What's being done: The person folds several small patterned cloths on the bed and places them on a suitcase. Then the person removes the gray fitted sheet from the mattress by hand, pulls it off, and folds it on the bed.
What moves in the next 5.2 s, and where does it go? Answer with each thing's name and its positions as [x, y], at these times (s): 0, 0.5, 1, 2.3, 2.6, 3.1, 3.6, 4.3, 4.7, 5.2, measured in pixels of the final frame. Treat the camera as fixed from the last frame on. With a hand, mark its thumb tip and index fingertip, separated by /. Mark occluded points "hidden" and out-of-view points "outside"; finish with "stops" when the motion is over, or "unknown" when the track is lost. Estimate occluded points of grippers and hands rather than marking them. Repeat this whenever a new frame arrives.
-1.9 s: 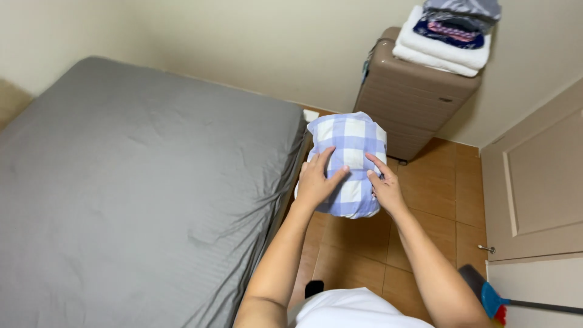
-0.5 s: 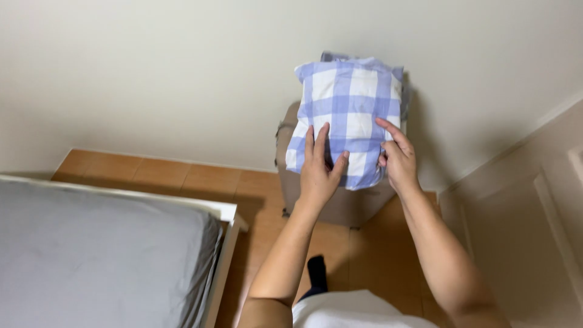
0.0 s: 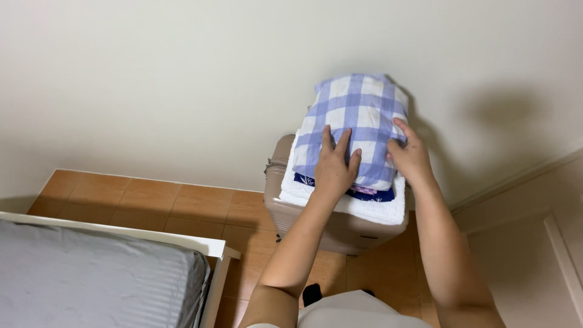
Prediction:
folded blue and white checked cloth: [353, 128] [359, 112] [375, 122] hidden hidden hidden hidden hidden hidden hidden
left hand: [359, 152]/[349, 130] [360, 132]/[354, 115] [344, 185]/[337, 174] outside outside outside unknown
right hand: [389, 143]/[389, 122] [360, 125]/[353, 113] [360, 141]/[347, 123] outside outside outside unknown

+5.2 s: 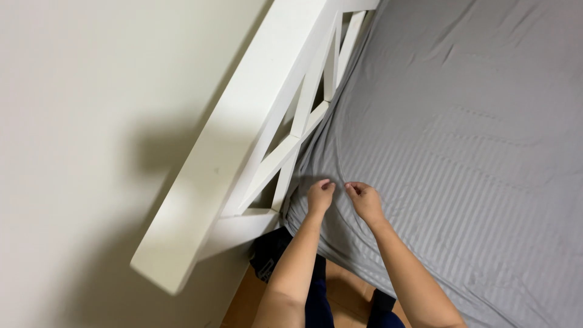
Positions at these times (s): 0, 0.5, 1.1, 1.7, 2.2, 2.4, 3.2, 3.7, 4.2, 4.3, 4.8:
gray fitted sheet: [474, 155] [472, 159] [474, 160] [529, 181] outside outside outside outside outside outside outside
left hand: [334, 183]/[328, 180] [318, 173]/[313, 174] [319, 173]/[319, 173] [394, 189]/[395, 187] [478, 191]/[464, 194] [479, 193]/[467, 194] [509, 279]/[481, 254] [531, 232]/[535, 232] outside outside outside
right hand: [347, 185]/[347, 185] [351, 182]/[352, 184] [354, 184]/[354, 184] [413, 186]/[416, 177] [479, 213]/[464, 213] [492, 221]/[484, 224] [547, 234]/[530, 232] [532, 307]/[543, 302] outside outside outside

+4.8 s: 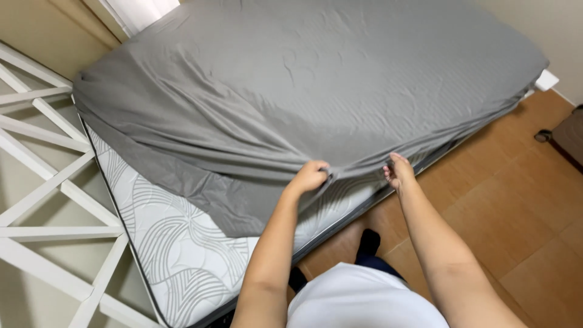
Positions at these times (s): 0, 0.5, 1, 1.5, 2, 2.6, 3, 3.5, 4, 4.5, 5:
gray fitted sheet: [319, 91] [335, 83] [304, 72] [296, 64] [305, 50] [363, 31] [377, 28] outside outside outside outside
left hand: [324, 175]/[328, 173] [325, 175]/[330, 175] [397, 115]/[404, 94] [432, 119]/[439, 120] [449, 81]/[457, 70] [516, 81]/[513, 84] [518, 85]/[518, 84] [553, 32]/[560, 23] [540, 29]/[551, 23] outside outside
right hand: [390, 154]/[392, 152] [393, 142]/[392, 142] [418, 118]/[415, 115] [472, 109]/[464, 122] [486, 97]/[487, 89] [533, 88]/[529, 93] [542, 76]/[544, 67] [582, 31]/[576, 28] [534, 35]/[531, 32] outside outside

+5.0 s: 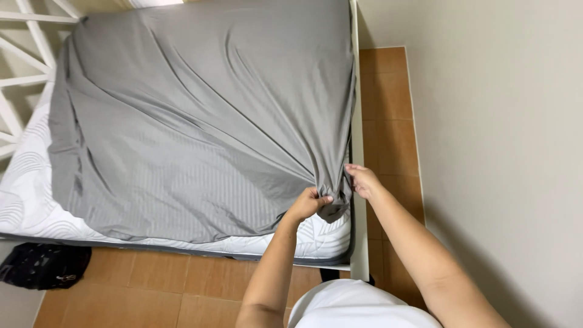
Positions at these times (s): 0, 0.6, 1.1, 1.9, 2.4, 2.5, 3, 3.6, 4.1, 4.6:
gray fitted sheet: [205, 123] [211, 122] [233, 113] [254, 99] [240, 75] [239, 66] [248, 65] [262, 42] [263, 37] [260, 32]
left hand: [331, 199]/[332, 200] [349, 155]/[333, 152] [364, 137]/[364, 136] [359, 108]/[352, 110] [360, 63]/[359, 62] [357, 51]/[357, 46] [371, 33]/[376, 32] [340, 35]/[339, 38] [343, 3]/[341, 4] outside
right hand: [345, 167]/[343, 168] [365, 159]/[355, 162] [392, 170]/[387, 170] [377, 108]/[372, 102] [379, 77]/[374, 76] [374, 48]/[371, 54] [352, 41]/[354, 45] [349, 19]/[351, 16] [361, 1]/outside [347, 2]/[348, 5]

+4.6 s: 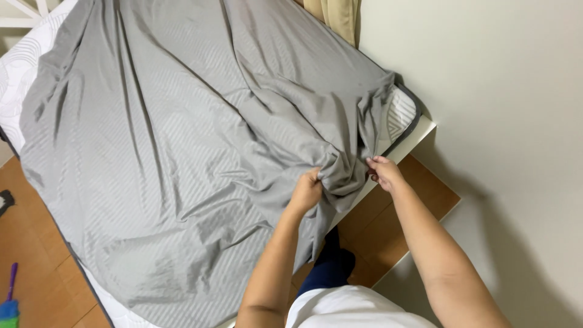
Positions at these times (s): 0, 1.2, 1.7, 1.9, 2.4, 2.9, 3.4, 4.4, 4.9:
gray fitted sheet: [200, 150] [193, 133] [194, 128] [201, 122] [196, 123] [199, 120] [200, 123] [178, 138] [172, 156]
left hand: [319, 181]/[331, 172] [318, 133]/[322, 130] [312, 87]/[311, 90] [342, 93]/[341, 90] [298, 70]/[299, 75] [305, 44]/[309, 50] [311, 69]/[311, 73] [274, 89]/[265, 90] [276, 140]/[276, 140]
right hand: [367, 159]/[367, 161] [333, 98]/[335, 95] [354, 97]/[349, 93] [335, 73]/[337, 64] [320, 75]/[311, 70] [330, 73]/[322, 71] [299, 69]/[303, 67] [302, 127]/[305, 128] [302, 108]/[299, 108]

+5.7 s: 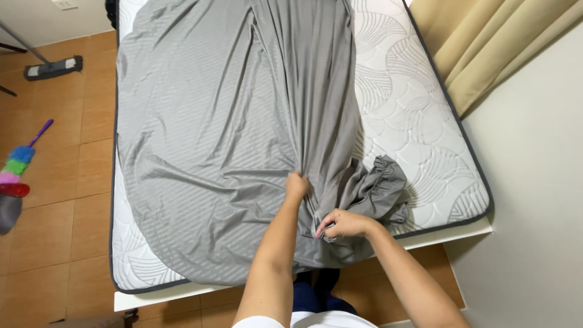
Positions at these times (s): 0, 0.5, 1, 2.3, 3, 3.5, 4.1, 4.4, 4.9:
gray fitted sheet: [246, 141] [217, 152] [180, 169] [164, 179] [142, 183] [159, 179] [172, 171] [179, 172] [169, 169]
left hand: [304, 175]/[300, 171] [282, 227]/[284, 225] [205, 195]/[203, 191] [147, 207]/[151, 206] [89, 226]/[92, 217] [129, 211]/[134, 207] [112, 219]/[112, 217] [95, 197]/[97, 194] [107, 198]/[112, 192]
right hand: [328, 235]/[317, 236] [309, 164]/[305, 173] [205, 215]/[208, 211] [149, 228]/[154, 227] [126, 229]/[138, 236] [162, 192]/[170, 187] [188, 188]/[203, 182] [226, 185]/[226, 188] [203, 203]/[204, 205]

